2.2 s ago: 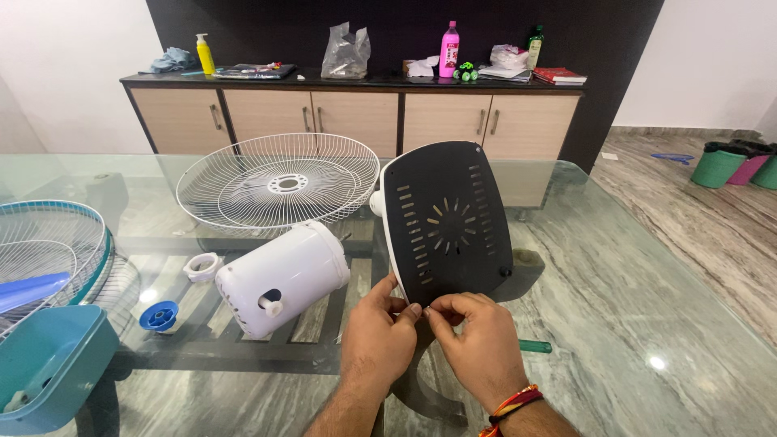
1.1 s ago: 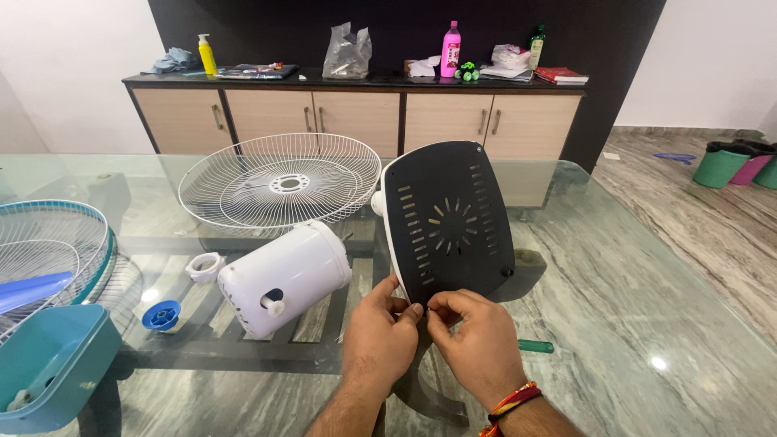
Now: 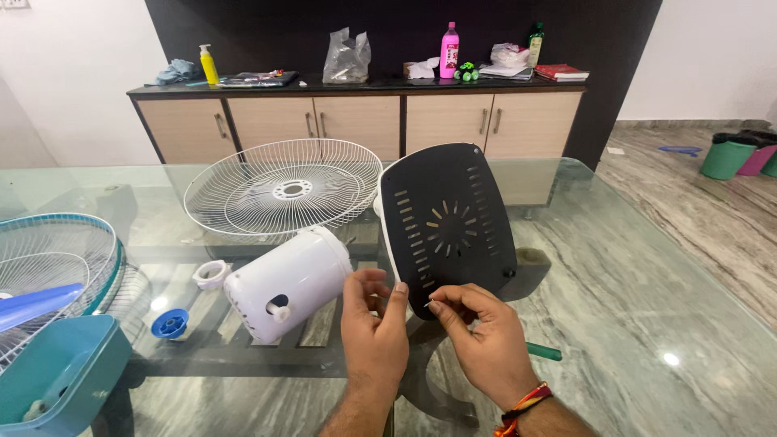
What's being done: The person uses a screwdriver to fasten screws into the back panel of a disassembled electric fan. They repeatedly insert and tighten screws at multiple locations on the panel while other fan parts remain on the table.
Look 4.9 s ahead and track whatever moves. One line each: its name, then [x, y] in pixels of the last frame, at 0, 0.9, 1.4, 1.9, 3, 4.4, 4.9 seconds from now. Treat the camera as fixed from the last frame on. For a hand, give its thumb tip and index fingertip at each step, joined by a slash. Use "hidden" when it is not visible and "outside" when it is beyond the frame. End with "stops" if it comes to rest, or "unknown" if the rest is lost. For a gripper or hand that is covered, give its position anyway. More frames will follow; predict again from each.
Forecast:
fan base with black vented panel: [447, 227] [447, 227] [447, 227] [447, 227] [435, 241] [462, 260] [457, 253]
green-handled screwdriver: [539, 351] [539, 351] [539, 351] [539, 351] [496, 351] [467, 356] [456, 358]
left hand: [405, 289]/[391, 276] [383, 292]/[392, 314] [119, 293]/[109, 303] [85, 299]/[79, 312] [385, 285]/[376, 287] [408, 289]/[400, 285] [405, 287]/[401, 287]
right hand: [434, 309]/[432, 302] [428, 314]/[428, 303] [433, 322]/[427, 303] [426, 311]/[424, 298] [467, 364]/[495, 347] [459, 361]/[456, 350] [445, 361]/[444, 352]

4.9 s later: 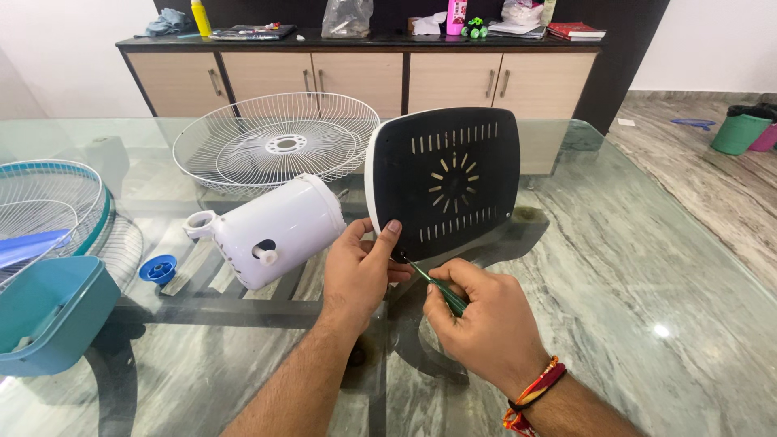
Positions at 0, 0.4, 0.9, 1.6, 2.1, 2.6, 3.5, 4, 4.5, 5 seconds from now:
fan base with black vented panel: [447, 183] [433, 170] [438, 171] [439, 170] [458, 193] stops
right hand: [431, 291]/[431, 284] [428, 290]/[429, 281] [427, 288]/[428, 280] [427, 289]/[427, 279] [431, 278]/[440, 315] [426, 282]/[435, 310] [423, 281]/[429, 293] [431, 266]/[437, 305] [420, 275]/[431, 289] [425, 281]/[435, 294]

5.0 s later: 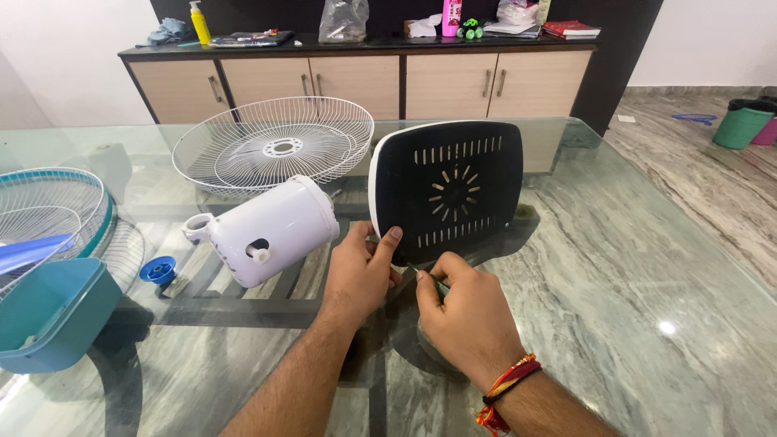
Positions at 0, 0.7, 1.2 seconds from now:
right hand: [421, 278]/[432, 291] [415, 283]/[424, 304] [418, 284]/[425, 311]

